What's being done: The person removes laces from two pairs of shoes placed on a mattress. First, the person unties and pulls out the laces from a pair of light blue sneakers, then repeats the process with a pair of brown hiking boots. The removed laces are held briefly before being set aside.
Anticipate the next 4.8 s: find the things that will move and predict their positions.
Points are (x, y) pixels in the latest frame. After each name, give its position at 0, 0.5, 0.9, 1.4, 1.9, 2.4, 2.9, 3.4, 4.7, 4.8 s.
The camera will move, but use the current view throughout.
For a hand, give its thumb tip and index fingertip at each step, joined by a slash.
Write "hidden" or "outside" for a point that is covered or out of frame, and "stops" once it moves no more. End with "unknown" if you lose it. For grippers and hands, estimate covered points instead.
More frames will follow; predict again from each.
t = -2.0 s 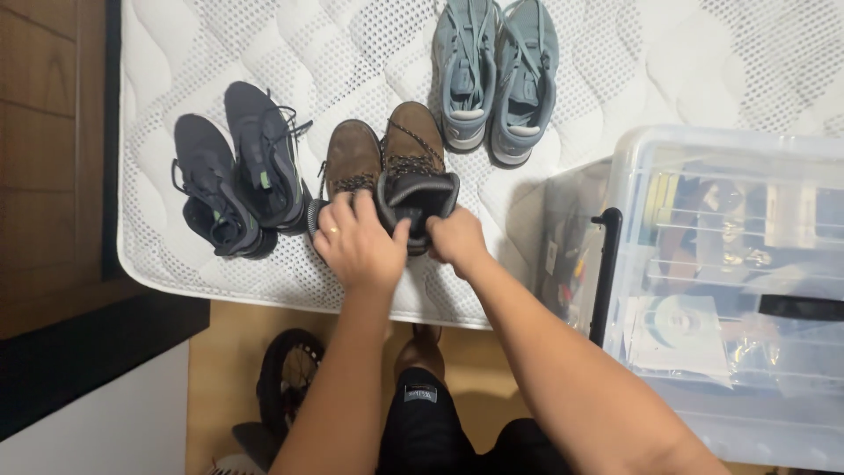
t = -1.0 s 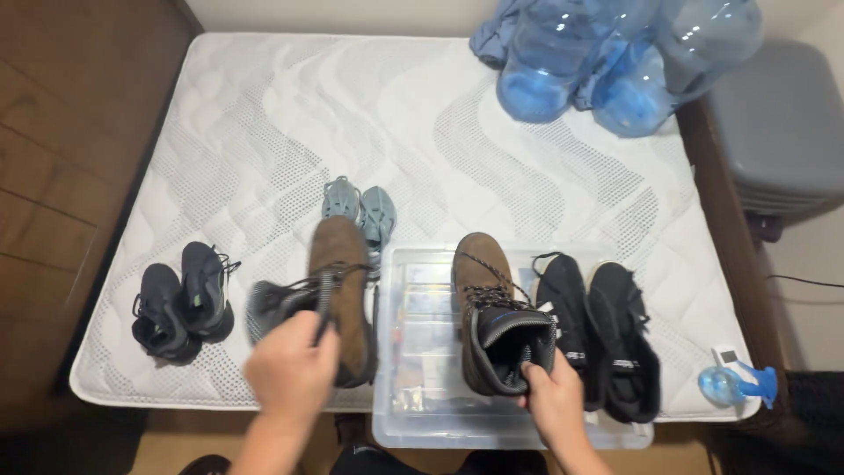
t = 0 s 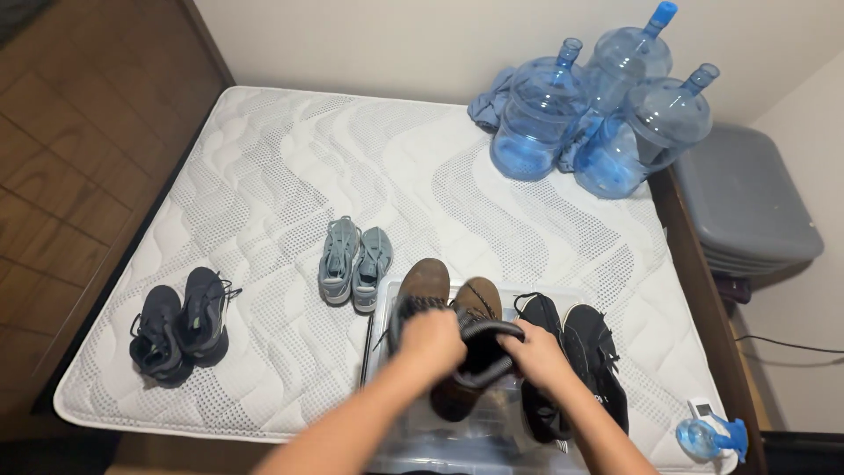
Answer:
brown hiking boot: (475, 343) (412, 370) (429, 337) (416, 351) (428, 411) stops
brown hiking boot: (421, 306) (494, 330) (486, 330) (485, 341) (484, 334) (484, 334) (480, 338) (478, 342) (485, 353) (485, 353)
dark speckled bootlace: (425, 303) (490, 344) (480, 338) (480, 338) (480, 342) (490, 343) (472, 342) (474, 344) (479, 351) (481, 339)
left hand: (455, 344)/(448, 338) (463, 307)/(474, 316) (449, 280)/(458, 257) (484, 317)/(484, 288) (465, 349)/(462, 341) (488, 358)/(486, 350) (464, 306)/(470, 288) (465, 312)/(469, 294) (470, 371)/(463, 363) (478, 354)/(472, 348)
right hand: (502, 340)/(505, 342) (489, 365)/(515, 320) (529, 323)/(538, 315) (517, 293)/(521, 269) (490, 345)/(489, 330) (514, 328)/(515, 329) (467, 346)/(474, 334) (624, 328)/(629, 346) (496, 337)/(497, 319) (483, 364)/(482, 345)

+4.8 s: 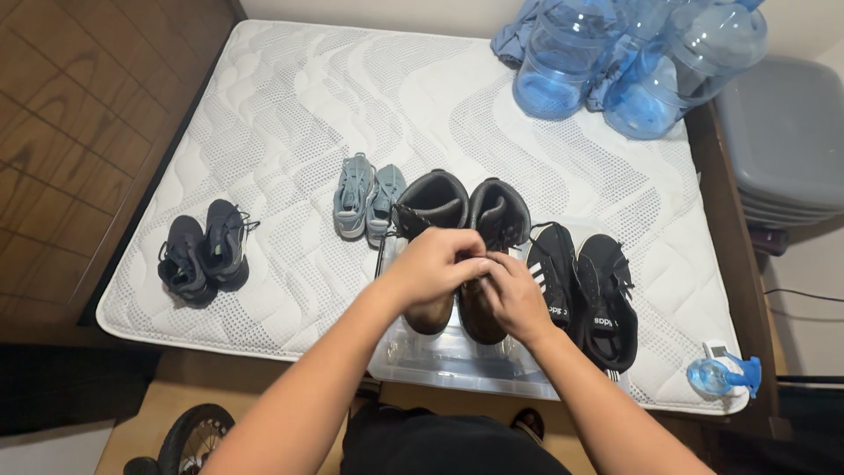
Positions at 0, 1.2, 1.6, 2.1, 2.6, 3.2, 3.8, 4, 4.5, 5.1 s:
dark speckled bootlace: (488, 257) (481, 249) (478, 260) (484, 259) (489, 261) (491, 267) (495, 268) (504, 282) (490, 272) (484, 276)
left hand: (484, 263)/(478, 260) (474, 243)/(465, 240) (469, 228)/(454, 233) (475, 231)/(461, 237) (455, 226)/(442, 230) (477, 276)/(479, 269) (491, 263)/(481, 276) (503, 291)/(508, 289) (485, 265)/(475, 262) (478, 277)/(480, 286)
right hand: (489, 284)/(489, 266) (482, 250)/(490, 243) (493, 287)/(493, 281) (539, 344)/(543, 340) (537, 223)/(556, 221) (499, 280)/(504, 270) (479, 289)/(478, 297) (518, 261)/(509, 281) (496, 267)/(489, 272) (472, 306)/(473, 314)

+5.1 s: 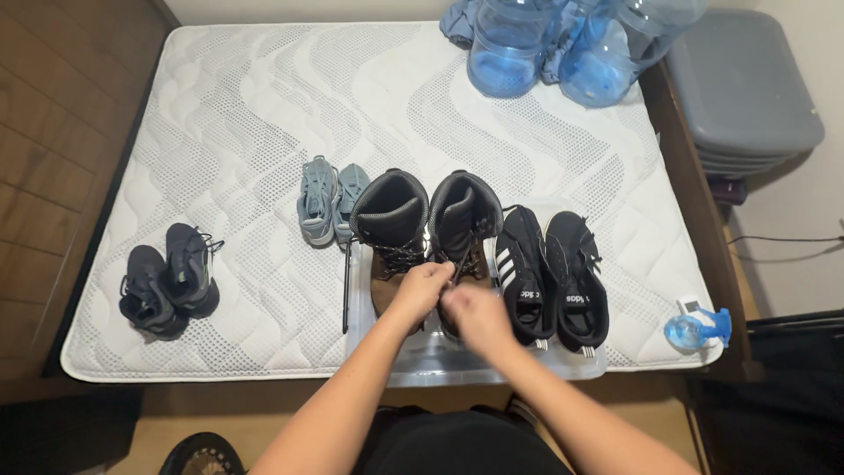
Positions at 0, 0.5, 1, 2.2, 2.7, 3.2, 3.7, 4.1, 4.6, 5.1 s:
dark speckled bootlace: (458, 268) (455, 266) (451, 258) (479, 267) (466, 265) (469, 274) (474, 271) (467, 267) (458, 280) (457, 294)
left hand: (452, 270)/(456, 279) (437, 276)/(439, 276) (448, 249)/(435, 260) (456, 297)/(458, 292) (453, 251)/(442, 260) (456, 277)/(457, 278) (453, 281)/(456, 269) (458, 278)/(459, 279) (453, 269)/(454, 295) (480, 382)/(480, 379)
right hand: (449, 300)/(450, 308) (469, 255)/(468, 250) (456, 269)/(459, 263) (524, 263)/(513, 270) (521, 266)/(514, 273) (483, 288)/(489, 291) (496, 232)/(504, 236) (484, 273)/(476, 255) (482, 284)/(474, 279) (471, 266)/(462, 288)

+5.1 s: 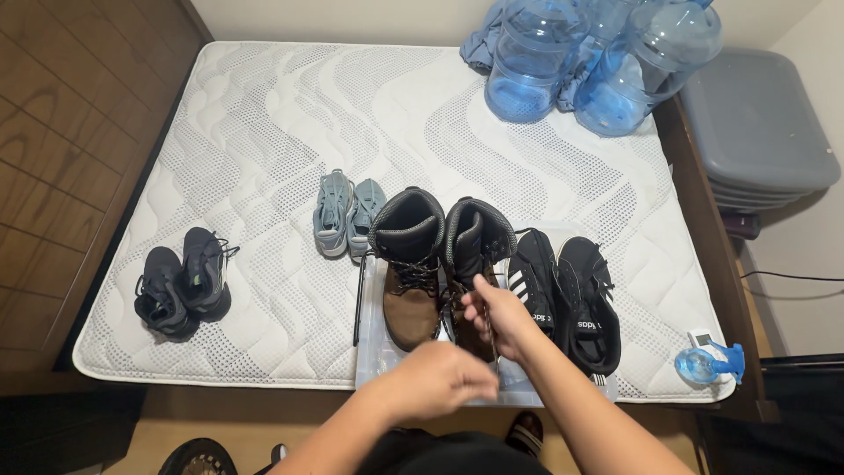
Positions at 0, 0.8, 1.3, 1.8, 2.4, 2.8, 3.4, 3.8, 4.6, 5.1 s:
dark speckled bootlace: (468, 306) (450, 306) (464, 293) (473, 304) (468, 294) (490, 302) (462, 291) (471, 287) (461, 315) (456, 317)
left hand: (488, 395)/(488, 392) (436, 290)/(431, 305) (455, 275)/(441, 283) (475, 282)/(481, 287) (498, 341)/(497, 342) (474, 277)/(487, 290) (454, 262)/(442, 268) (455, 281)/(438, 283) (452, 324)/(451, 323) (472, 297)/(474, 303)
right hand: (482, 280)/(473, 301) (472, 295)/(480, 284) (476, 297)/(476, 296) (491, 323)/(487, 332) (474, 274)/(471, 279) (500, 306)/(499, 333) (471, 278)/(474, 283) (551, 289)/(541, 292) (468, 291)/(470, 307) (455, 340)/(454, 327)

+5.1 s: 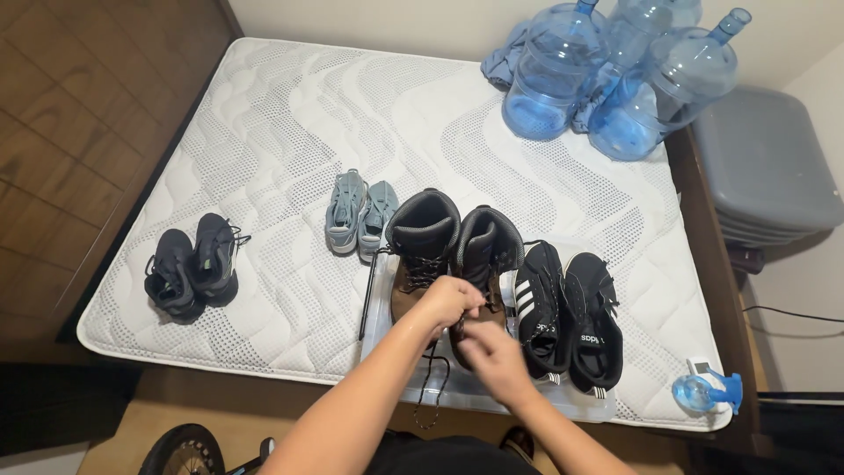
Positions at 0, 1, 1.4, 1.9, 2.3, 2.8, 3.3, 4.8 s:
brown hiking boot: (484, 282) (484, 282) (487, 283) (488, 271) (485, 268) (489, 265) (494, 266) (485, 271)
dark speckled bootlace: (468, 317) (474, 310) (466, 304) (476, 290) (467, 287) (475, 289) (492, 300) (482, 311)
left hand: (485, 298)/(486, 304) (470, 306)/(472, 314) (456, 314)/(460, 320) (457, 298)/(441, 303) (457, 273)/(445, 277) (465, 269)/(452, 275) (484, 302)/(476, 305) (477, 323)/(473, 328)
right hand: (467, 339)/(466, 327) (491, 313)/(491, 319) (507, 275)/(511, 291) (506, 263)/(504, 282) (480, 286)/(480, 284) (485, 307)/(493, 310) (504, 299)/(507, 300) (491, 285)/(489, 291)

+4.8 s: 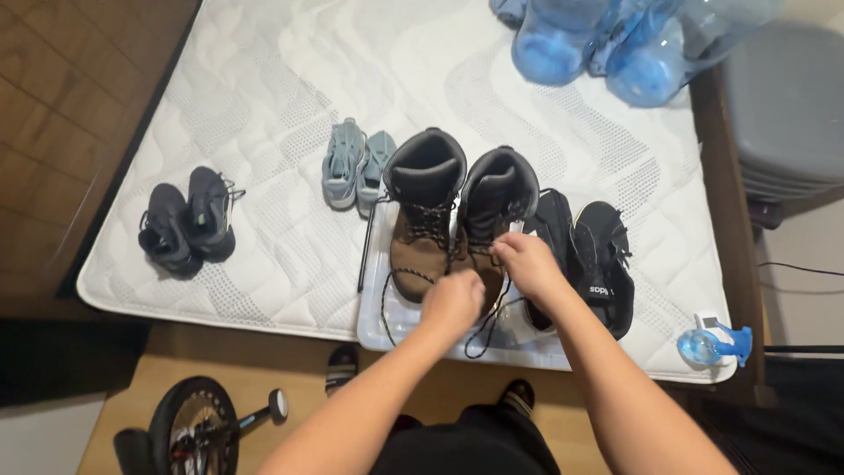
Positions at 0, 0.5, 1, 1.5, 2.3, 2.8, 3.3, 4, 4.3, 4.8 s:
brown hiking boot: (491, 230) (491, 236) (492, 237) (485, 244) (489, 246) (488, 255) (489, 252) (494, 252) (495, 247) (503, 246)
dark speckled bootlace: (485, 270) (498, 258) (509, 273) (499, 245) (534, 177) (593, 160) (609, 134) (579, 132) (588, 105) (596, 155)
left hand: (480, 282)/(475, 287) (471, 230)/(460, 239) (478, 265)/(481, 261) (518, 230)/(510, 231) (516, 226)/(519, 227) (595, 117)/(611, 117) (623, 76)/(641, 63) (579, 72)/(589, 59) (596, 27)/(610, 10) (648, 97)/(632, 92)
right hand: (496, 245)/(493, 250) (602, 247)/(597, 250) (537, 250)/(551, 234) (491, 254)/(495, 249) (594, 105)/(571, 131) (506, 232)/(503, 217) (521, 200)/(513, 217) (497, 247)/(501, 245) (510, 264)/(513, 253) (601, 192)/(604, 184)

